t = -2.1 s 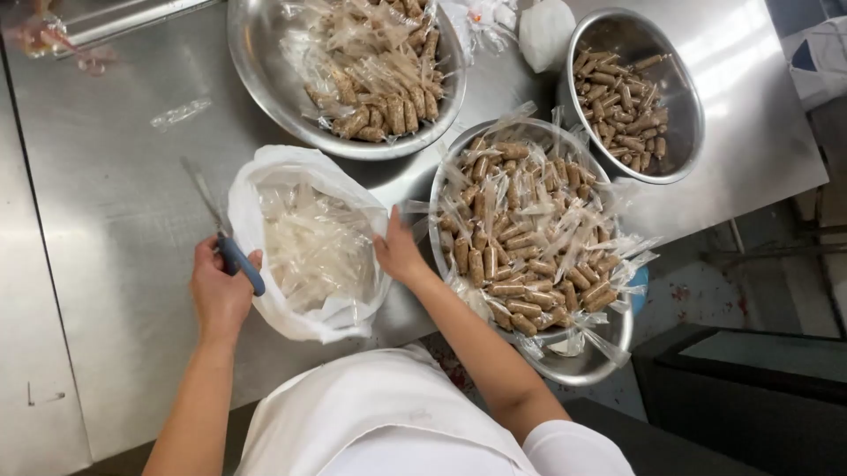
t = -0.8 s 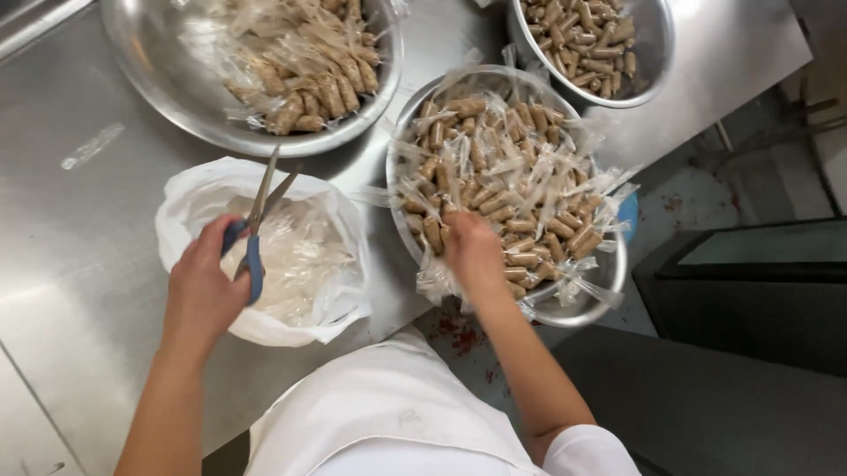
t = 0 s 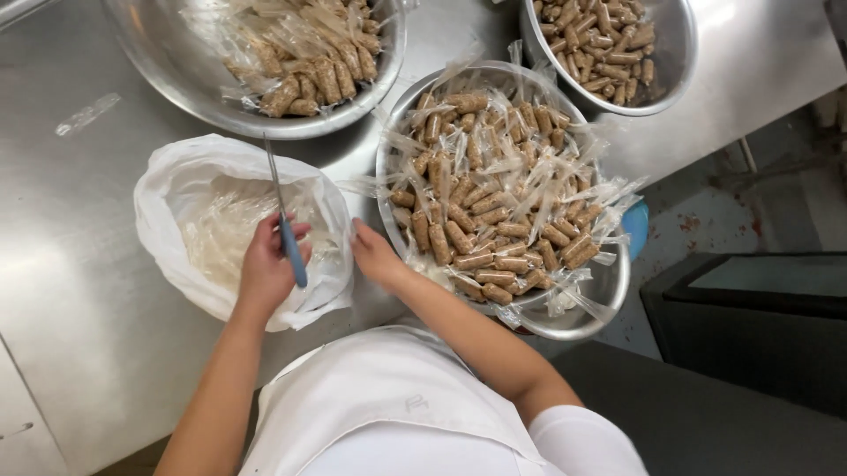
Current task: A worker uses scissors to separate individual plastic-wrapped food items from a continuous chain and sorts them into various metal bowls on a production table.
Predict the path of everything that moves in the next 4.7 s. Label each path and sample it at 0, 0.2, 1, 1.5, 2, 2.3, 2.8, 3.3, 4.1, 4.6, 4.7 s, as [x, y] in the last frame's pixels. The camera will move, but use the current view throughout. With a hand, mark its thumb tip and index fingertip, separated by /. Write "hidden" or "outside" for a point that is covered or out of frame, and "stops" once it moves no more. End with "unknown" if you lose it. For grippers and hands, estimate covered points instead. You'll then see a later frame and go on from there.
blue-handled scissors: [285, 222] [268, 229] [287, 243] [312, 268] [351, 264] [352, 265] [365, 264] [362, 265] [230, 310] [281, 333] [276, 334]
bunch of wrapped brown food rolls: hidden hidden hidden [466, 258] [523, 211] [503, 204] [476, 196] [501, 223] [426, 168] [335, 220] [322, 228]
left hand: [312, 247]/[289, 214] [293, 252]/[267, 225] [308, 276]/[287, 234] [322, 297]/[310, 258] [351, 296]/[348, 258] [349, 297]/[348, 262] [358, 290]/[356, 255] [354, 290]/[352, 255] [260, 335]/[249, 312] [294, 371]/[282, 360] [286, 375]/[272, 367]
right hand: [352, 234]/[352, 218] [322, 231]/[327, 210] [451, 260]/[460, 238] [484, 272]/[461, 259] [532, 231]/[527, 208] [490, 220]/[505, 193] [488, 216]/[479, 199] [488, 237]/[501, 231] [418, 186]/[431, 154] [328, 252]/[315, 219] [328, 258]/[308, 230]

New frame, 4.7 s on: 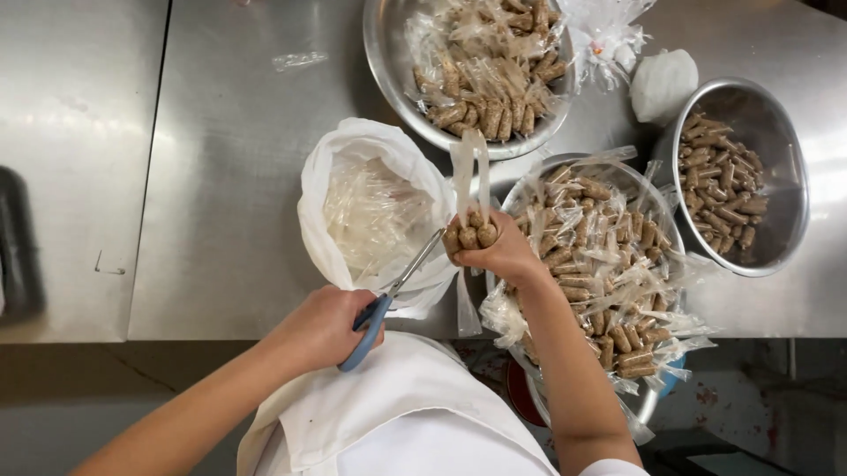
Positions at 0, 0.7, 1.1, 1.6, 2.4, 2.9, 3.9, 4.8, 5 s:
blue-handled scissors: [388, 299] [355, 290] [359, 289] [362, 293] [335, 265] [407, 292] [398, 287] [387, 282] [382, 280]
bunch of wrapped brown food rolls: [470, 233] [418, 241] [416, 236] [416, 238] [443, 206] [468, 188] [457, 205] [452, 214] [454, 219]
left hand: [384, 338]/[368, 325] [357, 328]/[350, 328] [357, 323]/[352, 316] [356, 330]/[354, 330] [337, 297]/[345, 298] [416, 319]/[418, 331] [409, 311]/[411, 325] [398, 304]/[401, 313] [389, 298]/[391, 308]
right hand: [461, 259]/[458, 228] [425, 264]/[415, 237] [423, 257]/[414, 232] [425, 259]/[417, 234] [424, 223]/[437, 201] [473, 178]/[463, 169] [452, 195]/[455, 188] [437, 210]/[457, 199] [439, 215]/[461, 204]

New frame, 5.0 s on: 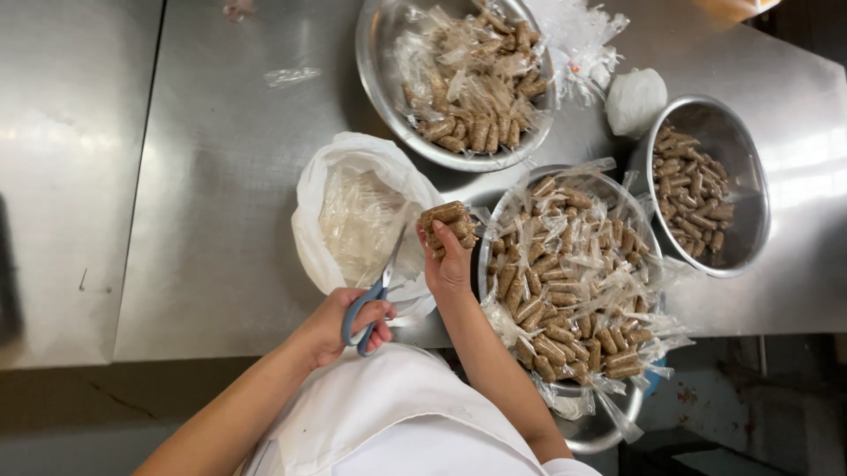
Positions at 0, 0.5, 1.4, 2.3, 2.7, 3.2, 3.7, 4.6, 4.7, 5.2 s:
blue-handled scissors: [381, 287] [361, 284] [437, 294] [466, 290] [465, 291] [457, 324] [376, 314] [357, 295] stops
bunch of wrapped brown food rolls: [447, 227] [784, 180] hidden hidden hidden hidden hidden hidden hidden hidden
bunch of wrapped brown food rolls: hidden hidden [639, 303] [580, 326] [546, 359] [538, 268] [452, 249] [417, 241] [413, 245] [413, 253]
left hand: [389, 304]/[390, 315] [370, 300]/[376, 310] [444, 312]/[447, 320] [477, 306]/[475, 314] [477, 307]/[475, 313] [433, 357]/[435, 365] [372, 347]/[357, 348] [355, 327]/[353, 333] [357, 332]/[353, 335] [361, 326]/[358, 331]
right hand: [433, 223]/[453, 213] [643, 235]/[621, 235] [637, 318]/[631, 323] [579, 348]/[578, 316] [555, 380]/[555, 344] [521, 283]/[531, 251] [447, 263]/[451, 252] [430, 244]/[425, 234] [427, 245]/[421, 238] [423, 257]/[419, 249]

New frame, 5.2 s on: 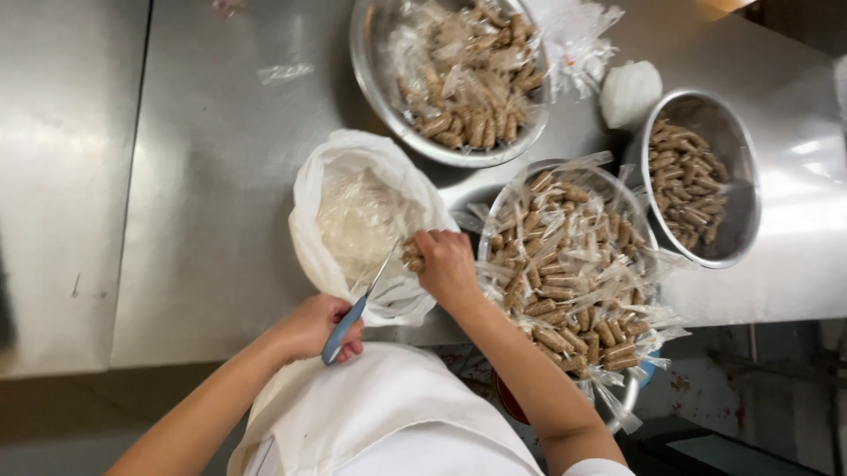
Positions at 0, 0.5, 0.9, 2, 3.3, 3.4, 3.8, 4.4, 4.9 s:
blue-handled scissors: [364, 299] [382, 299] [417, 312] [404, 308] [385, 302] [397, 299] [429, 296] [464, 295] [504, 301]
bunch of wrapped brown food rolls: [414, 254] [461, 209] [470, 196] [460, 224] [766, 190] hidden hidden hidden hidden
bunch of wrapped brown food rolls: hidden hidden hidden hidden hidden hidden hidden [562, 282] [676, 326]
left hand: [366, 330]/[362, 334] [394, 338]/[404, 337] [425, 339]/[427, 353] [414, 331]/[417, 342] [394, 318]/[399, 329] [407, 315]/[410, 326] [437, 312]/[440, 325] [476, 311]/[476, 313] [515, 320]/[511, 325]
right hand: [425, 257]/[420, 249] [443, 211]/[448, 189] [470, 188]/[468, 178] [454, 215]/[453, 206] [578, 286]/[577, 272] [560, 302]/[550, 285] [600, 311]/[588, 295] [574, 307]/[555, 293] [660, 328]/[664, 321]

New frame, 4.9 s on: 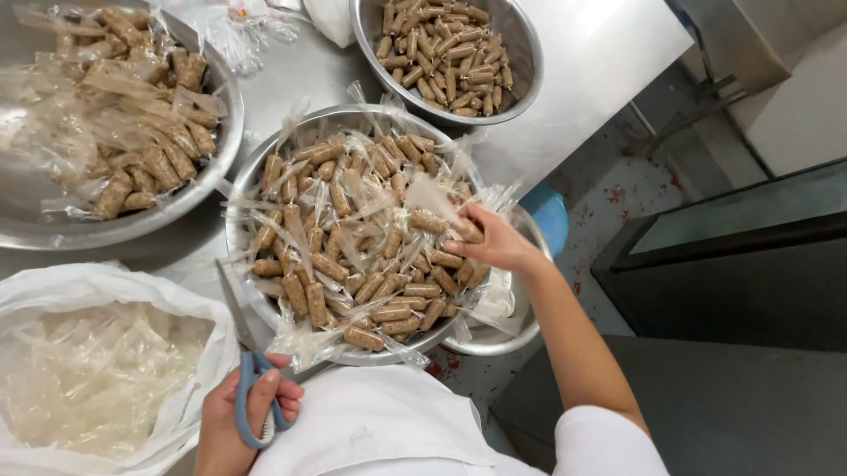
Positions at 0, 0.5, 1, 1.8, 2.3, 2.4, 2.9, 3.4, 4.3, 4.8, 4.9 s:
blue-handled scissors: [251, 354] [259, 349] [255, 349] [207, 376] [175, 415] [149, 434] outside outside outside outside outside
bunch of wrapped brown food rolls: [463, 230] [420, 218] [434, 258] [431, 171] [205, 302] [178, 319] [139, 349] [150, 344] [170, 358] [106, 322] [98, 300]
left hand: [273, 366]/[287, 365] [281, 363]/[293, 359] [279, 363]/[289, 357] [234, 389]/[243, 379] [176, 465]/[164, 453] outside/[145, 465] outside outside outside outside outside
right hand: [445, 246]/[455, 230] [423, 224]/[424, 222] [429, 280]/[429, 242] [414, 181]/[437, 173] [213, 338]/[198, 285] [183, 354]/[168, 298] [154, 376]/[135, 349] [169, 363]/[149, 343] [194, 360]/[162, 352] [102, 346]/[106, 344] [79, 305]/[78, 280]

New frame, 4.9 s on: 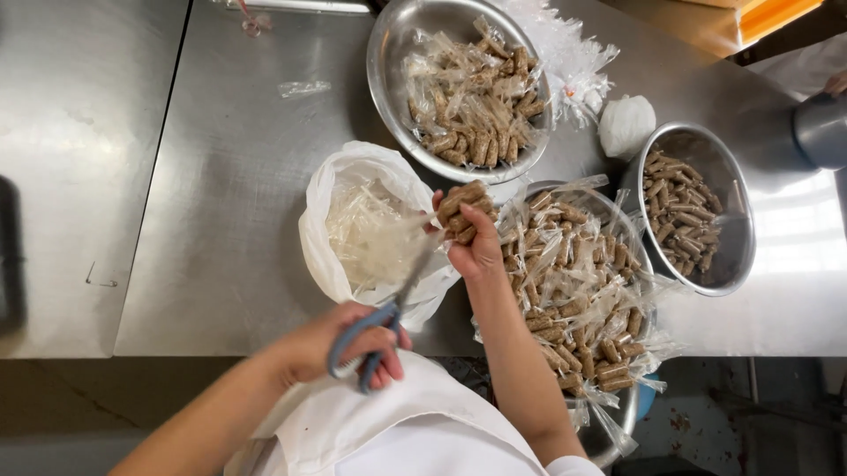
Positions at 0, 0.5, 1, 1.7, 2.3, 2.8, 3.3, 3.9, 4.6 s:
blue-handled scissors: [393, 308] [414, 303] [411, 301] [410, 298] [404, 298] [398, 298] [401, 305] [379, 299] [461, 303]
bunch of wrapped brown food rolls: [466, 212] [469, 219] [465, 223] [460, 228] [461, 229] [458, 235] [458, 243] [698, 221] hidden
left hand: [399, 335]/[403, 351] [425, 326]/[422, 342] [420, 326]/[420, 340] [417, 324]/[420, 336] [410, 322]/[411, 333] [403, 322]/[404, 333] [406, 330]/[409, 335] [385, 317]/[389, 330] [469, 321]/[463, 330]
right hand: [460, 208]/[463, 193] [467, 211]/[467, 194] [464, 215]/[463, 199] [460, 219]/[459, 209] [465, 222]/[463, 211] [458, 228]/[457, 221] [457, 235]/[457, 231] [754, 250]/[702, 207] [652, 340]/[650, 337]

